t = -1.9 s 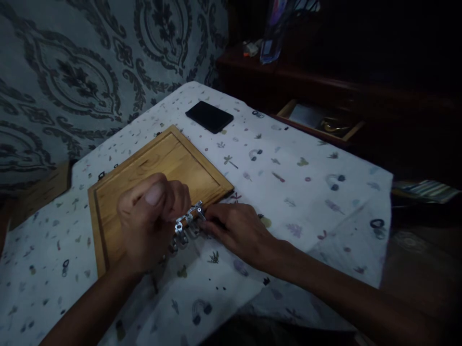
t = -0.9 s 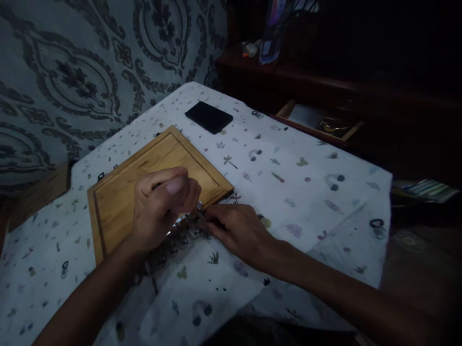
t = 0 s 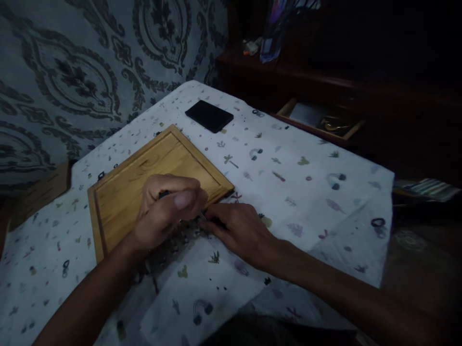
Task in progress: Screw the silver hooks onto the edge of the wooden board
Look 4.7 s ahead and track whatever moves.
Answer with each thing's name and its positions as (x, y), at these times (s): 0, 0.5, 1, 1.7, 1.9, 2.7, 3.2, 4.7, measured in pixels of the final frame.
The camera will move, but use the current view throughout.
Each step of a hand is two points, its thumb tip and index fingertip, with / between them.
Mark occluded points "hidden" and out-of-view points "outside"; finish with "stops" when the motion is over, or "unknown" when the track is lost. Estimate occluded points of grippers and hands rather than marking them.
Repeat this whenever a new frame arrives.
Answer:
yellow and black screwdriver: (175, 199) (158, 199) (159, 200) (169, 200) (171, 198) (174, 188) (147, 192) (169, 204)
left hand: (203, 187)/(162, 210) (154, 170)/(148, 196) (153, 173)/(149, 197) (185, 189)/(179, 203) (187, 188)/(182, 185) (202, 163)/(189, 177) (142, 139)/(141, 172) (185, 168)/(178, 194)

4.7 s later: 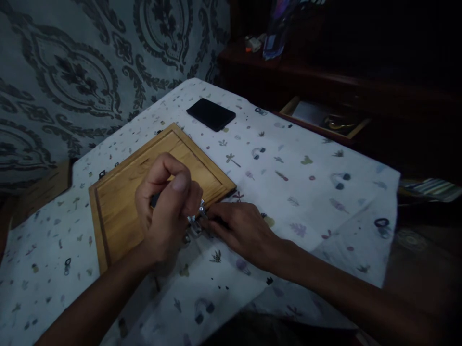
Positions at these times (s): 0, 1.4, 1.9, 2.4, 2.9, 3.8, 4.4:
yellow and black screwdriver: (172, 204) (171, 201) (176, 206) (176, 208) (179, 210) (180, 203) (111, 274)
left hand: (189, 167)/(181, 193) (137, 139)/(154, 182) (151, 150)/(165, 203) (141, 159)/(165, 208) (153, 169)/(168, 216) (216, 177)/(179, 211) unknown
right hand: (205, 222)/(212, 230) (204, 224)/(209, 228) (204, 224)/(207, 227) (204, 224)/(209, 228) (204, 224)/(209, 228) (206, 223)/(210, 229) (183, 240)/(179, 204)

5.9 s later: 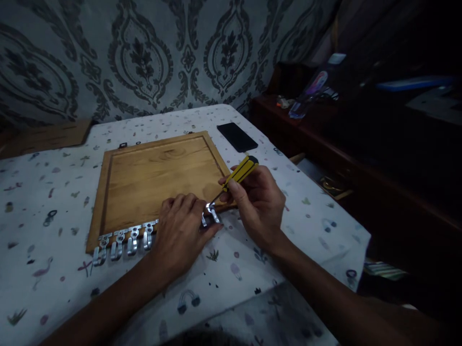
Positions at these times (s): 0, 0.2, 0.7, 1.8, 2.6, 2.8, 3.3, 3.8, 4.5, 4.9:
yellow and black screwdriver: (237, 178) (237, 177) (228, 182) (215, 182) (216, 185) (219, 184) (243, 181) (227, 186) (210, 186) (214, 187)
right hand: (229, 181)/(234, 176) (230, 181)/(235, 177) (221, 190)/(222, 178) (202, 187)/(202, 172) (224, 132)/(227, 188) (233, 137)/(229, 193) (253, 128)/(260, 184) (237, 134)/(247, 185) (211, 155)/(209, 191) (216, 149)/(228, 193)

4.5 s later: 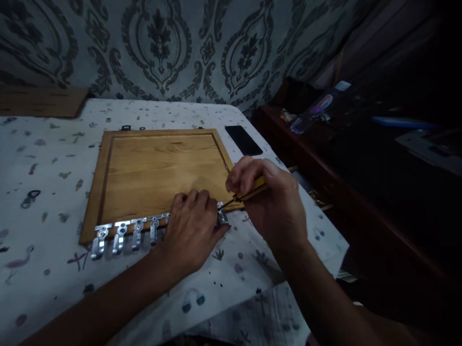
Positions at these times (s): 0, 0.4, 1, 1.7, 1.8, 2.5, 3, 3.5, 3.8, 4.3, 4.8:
yellow and black screwdriver: (251, 188) (252, 190) (257, 193) (269, 195) (264, 193) (241, 196) (273, 192) (247, 195) (239, 193) (226, 193) (231, 188)
left hand: (227, 224)/(213, 211) (227, 223)/(213, 212) (227, 228)/(214, 209) (213, 227)/(201, 212) (212, 226)/(201, 212) (213, 226)/(199, 215) (213, 230)/(201, 211) (213, 228)/(199, 213) stops
right hand: (262, 156)/(247, 193) (268, 150)/(263, 197) (269, 159)/(264, 204) (284, 156)/(269, 202) (275, 158)/(265, 201) (254, 158)/(241, 199) (303, 148)/(285, 196) (261, 155)/(254, 208) (250, 151)/(246, 203) (216, 159)/(234, 201) (228, 155)/(243, 197)

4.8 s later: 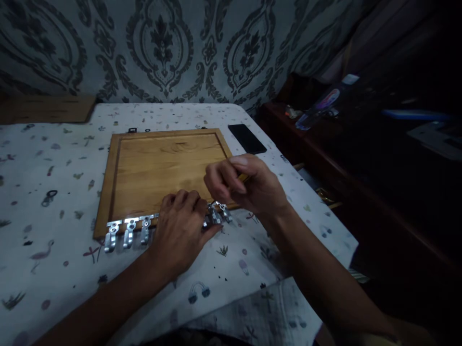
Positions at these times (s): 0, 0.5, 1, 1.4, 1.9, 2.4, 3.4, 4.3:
yellow and black screwdriver: (232, 184) (236, 182) (238, 189) (242, 184) (234, 193) (255, 181) (242, 192) (239, 184)
right hand: (229, 153)/(244, 193) (245, 124)/(236, 181) (234, 141)/(227, 196) (262, 126)/(234, 181) (224, 160)/(230, 213) (267, 132)/(264, 192) (247, 146)/(240, 195) (254, 125)/(240, 161)

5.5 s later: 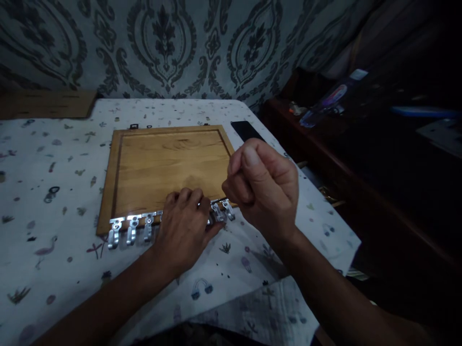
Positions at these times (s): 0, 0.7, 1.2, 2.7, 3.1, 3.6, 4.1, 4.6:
yellow and black screwdriver: (245, 186) (263, 192) (257, 193) (278, 185) (261, 203) (240, 221) (217, 234) (207, 227)
left hand: (221, 221)/(206, 209) (223, 222)/(208, 207) (222, 221)/(208, 206) (216, 217)/(201, 184) (139, 219)/(133, 200) (129, 251)/(123, 210) (166, 232)/(159, 213) (168, 233)/(160, 216)
right hand: (244, 143)/(237, 176) (286, 135)/(274, 170) (272, 143)/(262, 172) (313, 126)/(298, 158) (289, 144)/(276, 181) (257, 156)/(248, 199) (204, 210)/(198, 243) (220, 156)/(206, 202)

